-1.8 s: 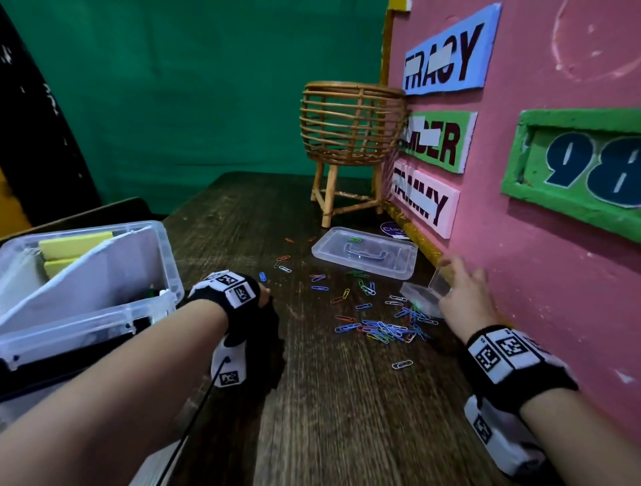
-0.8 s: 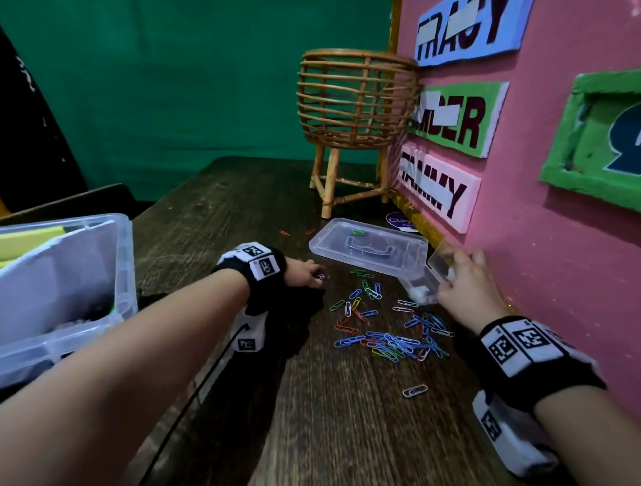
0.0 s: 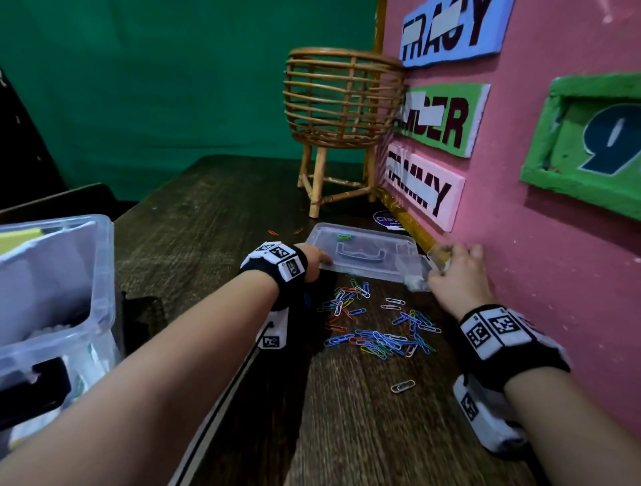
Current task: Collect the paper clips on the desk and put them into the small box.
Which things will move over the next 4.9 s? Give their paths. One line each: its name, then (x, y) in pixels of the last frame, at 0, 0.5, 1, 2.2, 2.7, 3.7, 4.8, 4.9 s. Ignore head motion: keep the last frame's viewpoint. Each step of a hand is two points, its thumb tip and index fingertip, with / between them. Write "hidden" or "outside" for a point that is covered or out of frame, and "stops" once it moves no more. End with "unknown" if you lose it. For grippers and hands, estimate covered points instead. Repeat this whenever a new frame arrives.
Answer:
small clear hinged box: (421, 269) (436, 286) (468, 310) (458, 309) (437, 289) (419, 263) (448, 318) (447, 319)
large clear lid with handle: (363, 253) (378, 302) (345, 280) (365, 259) (378, 266) (378, 266) (378, 266) (384, 268)
left hand: (317, 272)/(329, 261) (311, 289)/(304, 284) (267, 234)/(259, 225) (311, 252)/(298, 248) (283, 239)/(277, 238) (305, 244)/(308, 242) (342, 301)/(357, 300) (343, 282)/(342, 282)
right hand: (436, 273)/(443, 249) (457, 291)/(468, 267) (494, 321)/(507, 294) (484, 315)/(496, 290) (454, 292)/(462, 268) (432, 266)/(439, 247) (470, 317)/(480, 296) (469, 315)/(479, 292)

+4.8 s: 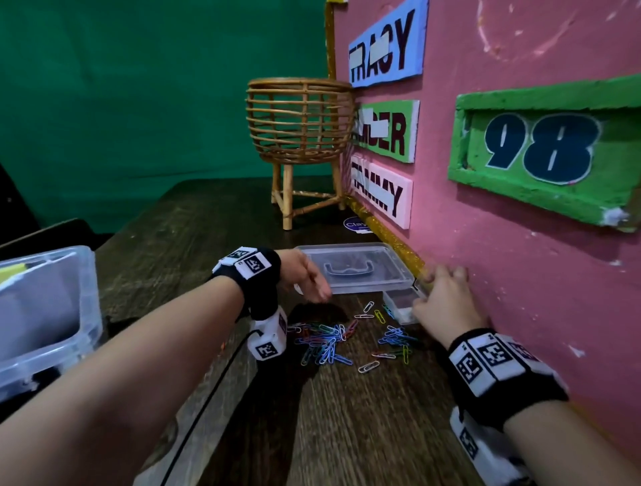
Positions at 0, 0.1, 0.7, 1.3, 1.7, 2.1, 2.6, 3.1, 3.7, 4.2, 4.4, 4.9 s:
small clear hinged box: (404, 304) (403, 304) (403, 302) (408, 295) (406, 290) (406, 293) (344, 312) (262, 295) (283, 272) (287, 263) (291, 261) (296, 263)
large clear lid with handle: (352, 268) (351, 267) (293, 249) (306, 209) (293, 233) (282, 253) stops
bunch of colored paper clips: (339, 340) (339, 340) (339, 340) (339, 340) (339, 340) (339, 340) (339, 340) (327, 337) (328, 340) (326, 341) (327, 340) (319, 338)
left hand: (312, 300)/(325, 298) (313, 283)/(312, 284) (247, 216)/(242, 216) (271, 143)/(277, 128) unknown
right hand: (421, 300)/(429, 281) (420, 298)/(428, 277) (419, 300)/(429, 279) (424, 297)/(435, 276) (427, 294)/(439, 272) (423, 300)/(435, 274) (362, 321)/(349, 291) (343, 376)/(392, 334) (345, 314)/(398, 300) (332, 325)/(386, 302) (330, 389)/(398, 342) (304, 286)/(326, 275)

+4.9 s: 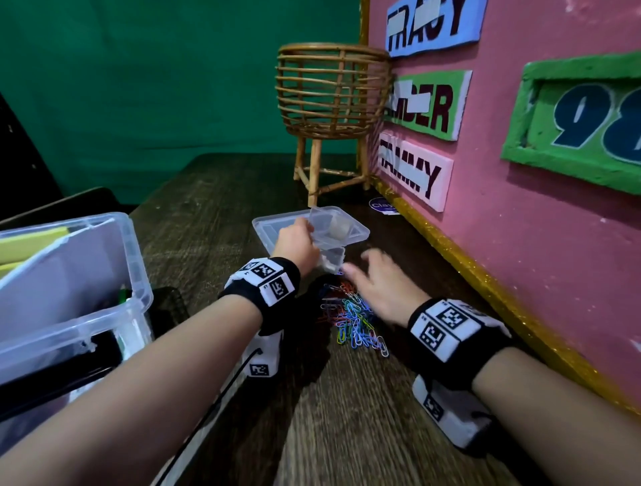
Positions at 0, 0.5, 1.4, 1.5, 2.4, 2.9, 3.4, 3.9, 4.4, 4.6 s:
small clear hinged box: (330, 240) (385, 248) (418, 267) (421, 268) (403, 280) (398, 289) (398, 279) (396, 279) (412, 269) (409, 271)
bunch of colored paper clips: (353, 317) (356, 317) (362, 320) (365, 320) (364, 314) (383, 320) (382, 312) (383, 318) (380, 346) (383, 333)
left hand: (307, 239)/(311, 230) (355, 249)/(348, 251) (355, 328)/(324, 293) (364, 328)/(327, 279) (357, 295)/(366, 284) (395, 279)/(407, 265) (384, 273)/(373, 272) (376, 253)/(383, 250) (416, 333)/(419, 316) (391, 352)/(406, 331)
right hand: (343, 264)/(362, 254) (408, 253)/(399, 229) (444, 277)/(435, 250) (444, 279)/(434, 250) (428, 281)/(413, 267) (417, 280)/(396, 260) (420, 280)/(403, 260) (420, 277)/(401, 259) (437, 273)/(424, 250) (437, 275)/(423, 252)

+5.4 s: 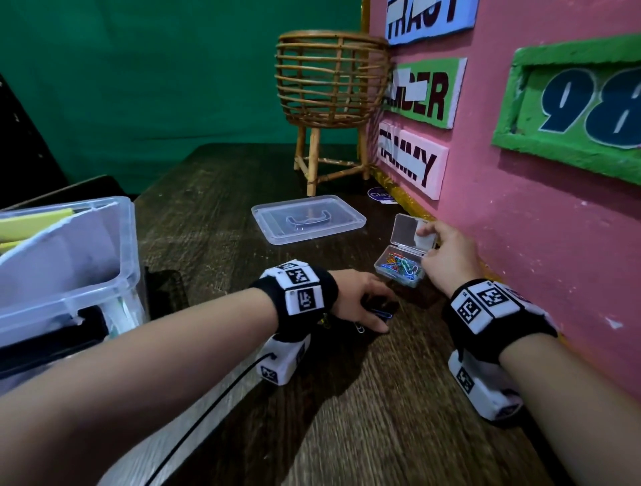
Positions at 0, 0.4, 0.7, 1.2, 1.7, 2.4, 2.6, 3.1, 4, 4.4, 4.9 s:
small clear hinged box: (406, 253) (401, 254) (401, 256) (397, 258) (385, 269) (383, 270) (386, 270) (395, 262) (401, 255) (389, 266) (375, 297)
bunch of colored paper clips: (373, 313) (318, 309) (315, 306) (332, 305) (346, 290) (380, 284) (386, 283) (394, 273) (400, 268) (389, 281) (376, 312)
left hand: (386, 325)/(393, 296) (328, 292)/(328, 281) (288, 325)/(278, 307) (329, 332)/(341, 289) (337, 276)/(346, 270) (361, 260)/(373, 260) (370, 264)/(387, 266) (364, 340)/(378, 323) (365, 328)/(390, 318) (331, 329)/(344, 284) (314, 317)/(323, 309)
right hand: (429, 259)/(418, 235) (426, 259)/(415, 236) (424, 259)/(413, 237) (422, 261)/(408, 240) (407, 268)/(392, 252) (399, 274)/(389, 257) (401, 273)/(390, 255) (418, 265)/(406, 243) (425, 262)/(411, 239) (411, 267)/(398, 248) (393, 293)/(378, 285)

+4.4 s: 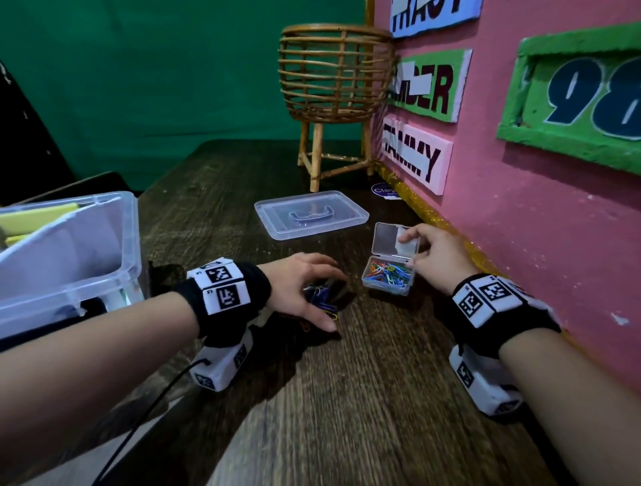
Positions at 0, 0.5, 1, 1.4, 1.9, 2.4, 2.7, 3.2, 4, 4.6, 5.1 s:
small clear hinged box: (391, 262) (376, 292) (376, 291) (375, 292) (378, 292) (379, 294) (377, 291) (363, 292) stops
bunch of colored paper clips: (388, 275) (357, 306) stops
left hand: (332, 323)/(345, 279) (315, 311)/(324, 303) (339, 281)/(348, 275) (362, 273)/(370, 271) (322, 318)/(330, 295) (303, 336)/(314, 300) (301, 332)/(319, 313) (311, 310)/(319, 303) (318, 285)/(334, 282) (293, 313)/(307, 324) (276, 330)/(295, 307)
right hand: (413, 263)/(400, 243) (395, 288)/(379, 280) (398, 291)/(381, 281) (398, 291)/(382, 280) (377, 301)/(374, 289) (374, 297)/(379, 289) (390, 290)/(382, 275) (384, 300)/(370, 275) (375, 306)/(367, 298) (373, 298)/(364, 273) (373, 299)/(363, 272)

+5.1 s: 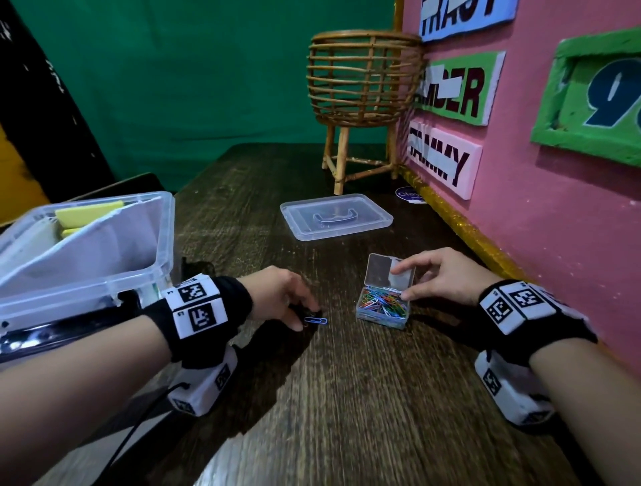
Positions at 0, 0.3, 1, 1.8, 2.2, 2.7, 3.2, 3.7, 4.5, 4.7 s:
left hand: (300, 327)/(319, 306) (309, 318)/(314, 313) (373, 288)/(374, 280) (323, 326)/(322, 322) (381, 287)/(379, 285) (326, 345)/(348, 331) (344, 343)/(342, 337) (378, 295)/(378, 289) (347, 275)/(351, 270) (357, 287)/(357, 282)
right hand: (397, 302)/(387, 274) (399, 301)/(387, 276) (402, 289)/(389, 279) (398, 300)/(402, 298) (397, 304)/(400, 300) (396, 303)/(384, 290) (393, 307)/(390, 301) (391, 289)/(382, 287) (395, 277)/(398, 266) (384, 269)/(394, 268)

